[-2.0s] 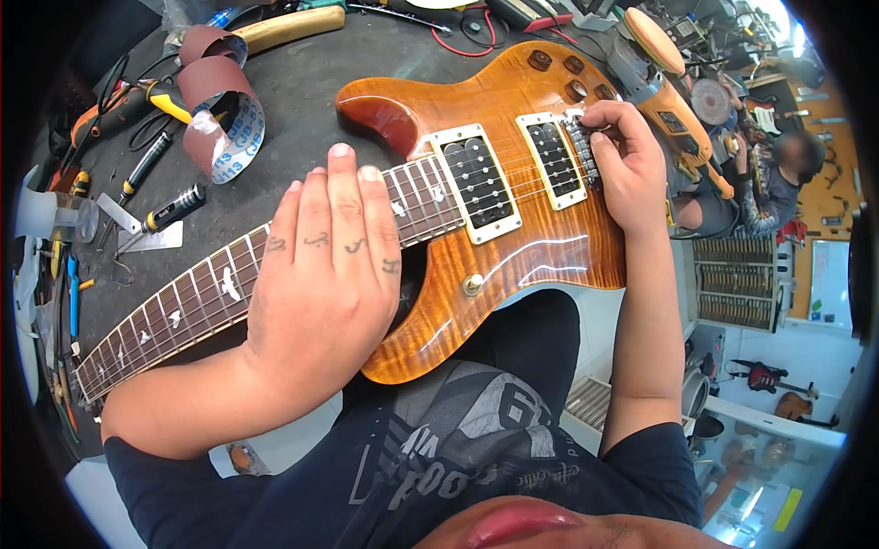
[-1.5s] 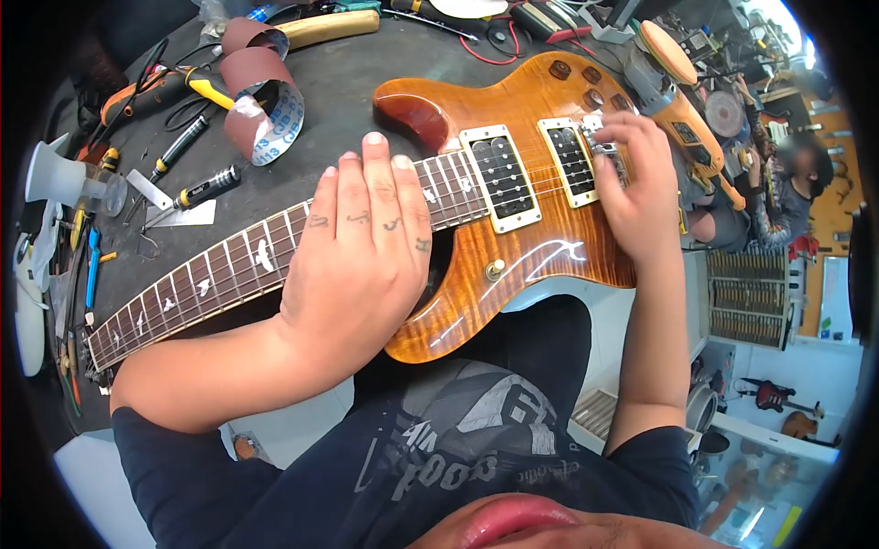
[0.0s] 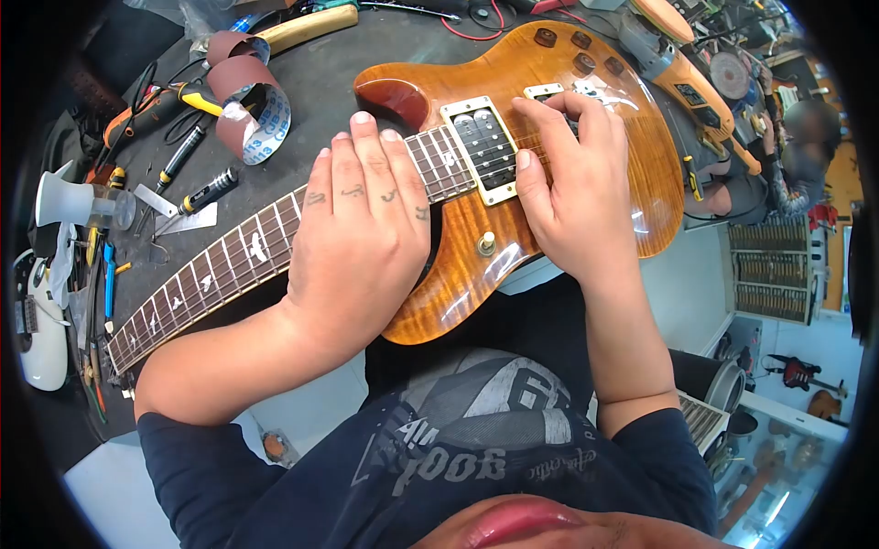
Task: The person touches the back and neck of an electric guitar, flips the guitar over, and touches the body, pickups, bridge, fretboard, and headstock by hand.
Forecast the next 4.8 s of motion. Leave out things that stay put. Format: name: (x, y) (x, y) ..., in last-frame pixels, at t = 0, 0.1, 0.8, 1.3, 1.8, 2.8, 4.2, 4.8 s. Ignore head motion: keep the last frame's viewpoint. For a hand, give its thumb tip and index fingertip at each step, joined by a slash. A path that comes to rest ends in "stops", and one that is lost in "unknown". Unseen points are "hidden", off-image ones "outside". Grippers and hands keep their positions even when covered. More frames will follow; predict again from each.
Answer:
left hand: (379, 196)/(378, 137) (380, 196)/(379, 135) (386, 194)/(384, 135) (275, 250)/(265, 186) (260, 259)/(250, 198) (262, 259)/(253, 194) (376, 198)/(367, 138) (370, 198)/(366, 137)

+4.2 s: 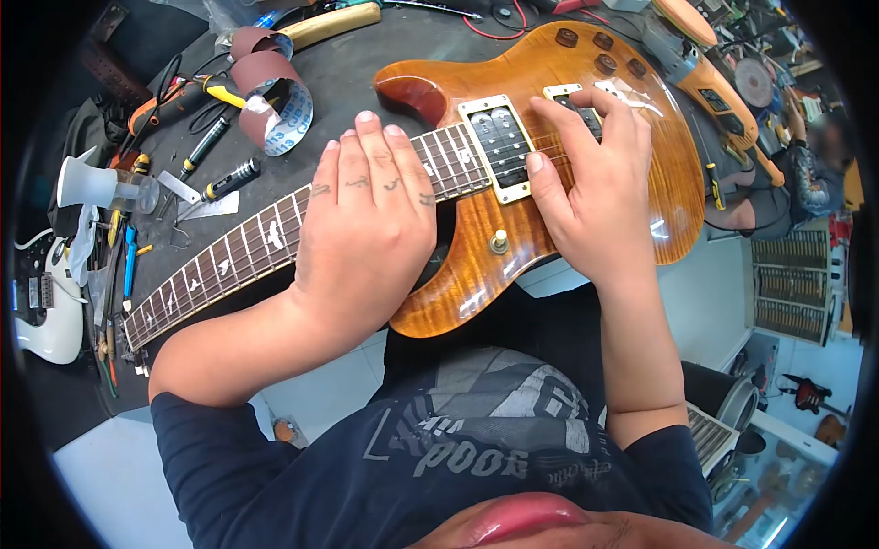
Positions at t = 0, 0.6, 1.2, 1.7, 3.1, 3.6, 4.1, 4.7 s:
left hand: (392, 192)/(384, 134) (386, 192)/(383, 132) (389, 187)/(384, 131) (388, 191)/(385, 131) (402, 194)/(426, 129) stops

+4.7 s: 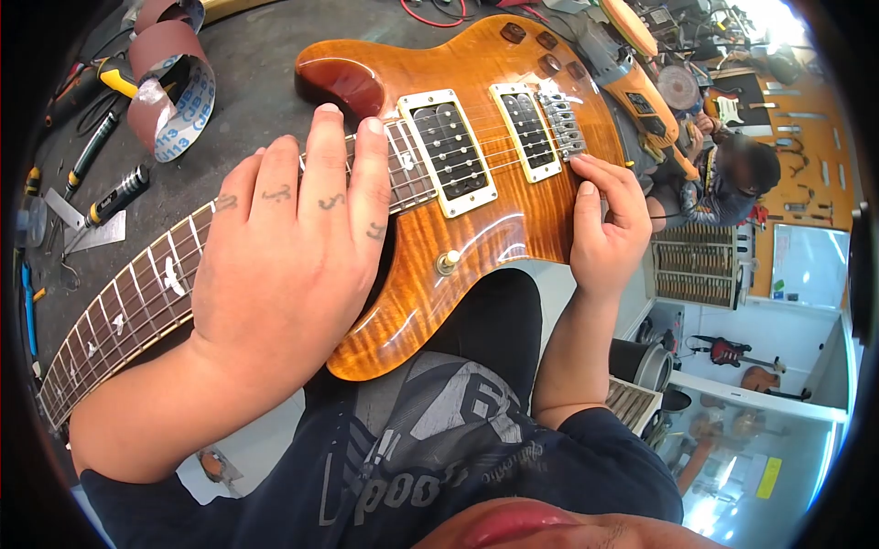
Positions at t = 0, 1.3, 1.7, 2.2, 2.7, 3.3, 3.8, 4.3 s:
left hand: (321, 211)/(355, 125) (337, 215)/(383, 135) (338, 213)/(385, 133) unknown

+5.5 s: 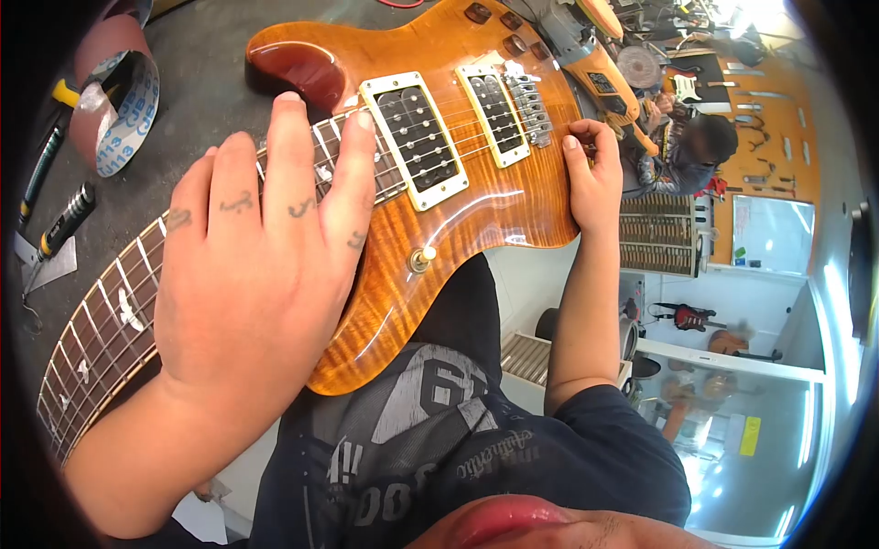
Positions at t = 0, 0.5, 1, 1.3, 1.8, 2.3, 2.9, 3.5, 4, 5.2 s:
right hand: (564, 138)/(571, 128) (566, 140)/(575, 133) (665, 190)/(654, 177) (753, 464)/(753, 459) (467, 356)/(475, 354) (441, 336)/(457, 332) (414, 334)/(434, 334) stops

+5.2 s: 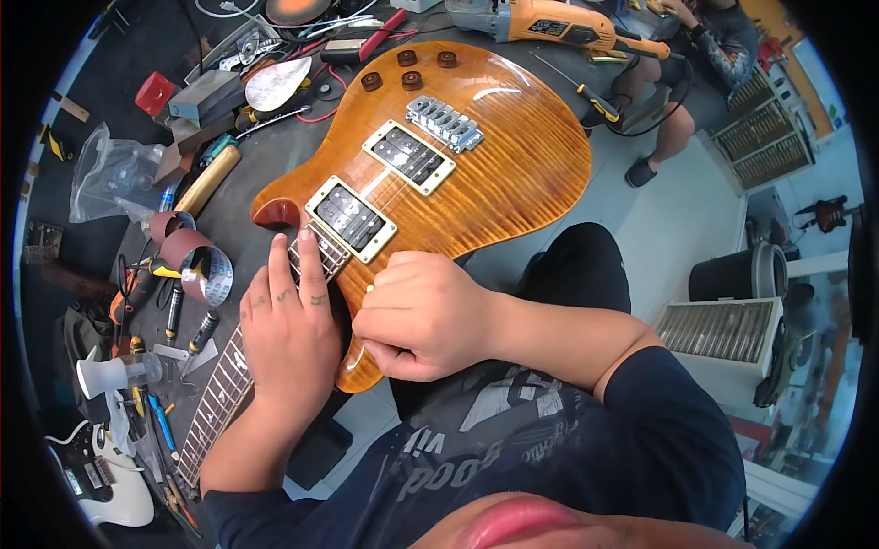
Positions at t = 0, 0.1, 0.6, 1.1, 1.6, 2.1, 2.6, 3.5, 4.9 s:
left hand: (311, 294)/(299, 232) (311, 295)/(301, 234) (309, 292)/(299, 231) (307, 294)/(283, 240) (311, 295)/(285, 244) (311, 296)/(279, 249) (306, 307)/(279, 259) (238, 430)/(191, 424) (237, 447)/(189, 427)
right hand: (375, 337)/(377, 335) (375, 337)/(378, 336) (376, 336)/(375, 334) (374, 334)/(369, 334) (373, 334)/(367, 335) (372, 338)/(361, 334) (374, 342)/(367, 341) (377, 266)/(336, 202) (412, 286)/(350, 229)

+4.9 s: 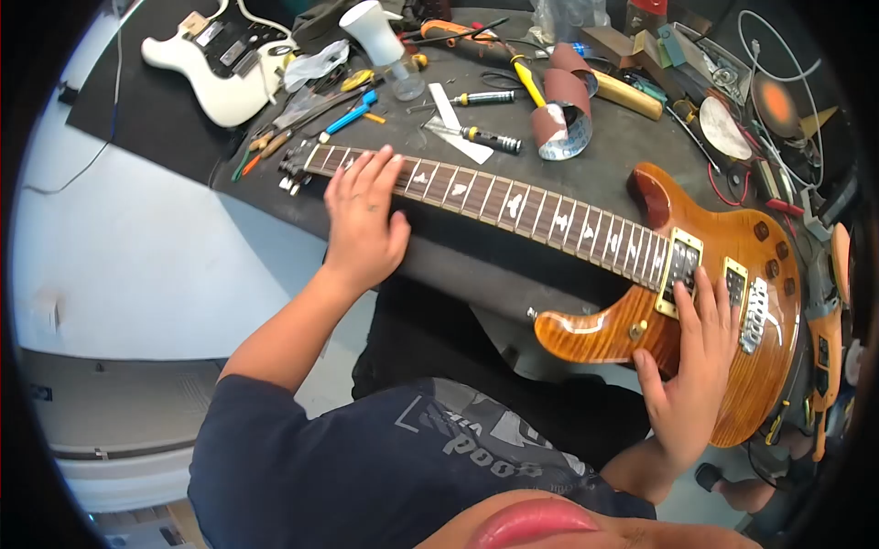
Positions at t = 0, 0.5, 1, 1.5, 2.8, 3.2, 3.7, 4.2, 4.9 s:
small black truss rod cover: hidden hidden hidden hidden (295, 127) (285, 153) (285, 159) (295, 157) hidden
left hand: (392, 214)/(395, 156) (419, 150)/(393, 129) (346, 155)/(336, 151) (333, 248)/(335, 231) (288, 129)/(296, 118) (273, 156)/(280, 149) (278, 162)/(283, 151) (287, 165)/(292, 154) (285, 173)/(292, 158)
right hand: (646, 354)/(682, 288) (666, 336)/(695, 293) (415, 294)/(426, 275) (343, 238)/(356, 240) (357, 234)/(369, 233) (351, 238)/(363, 234) stops

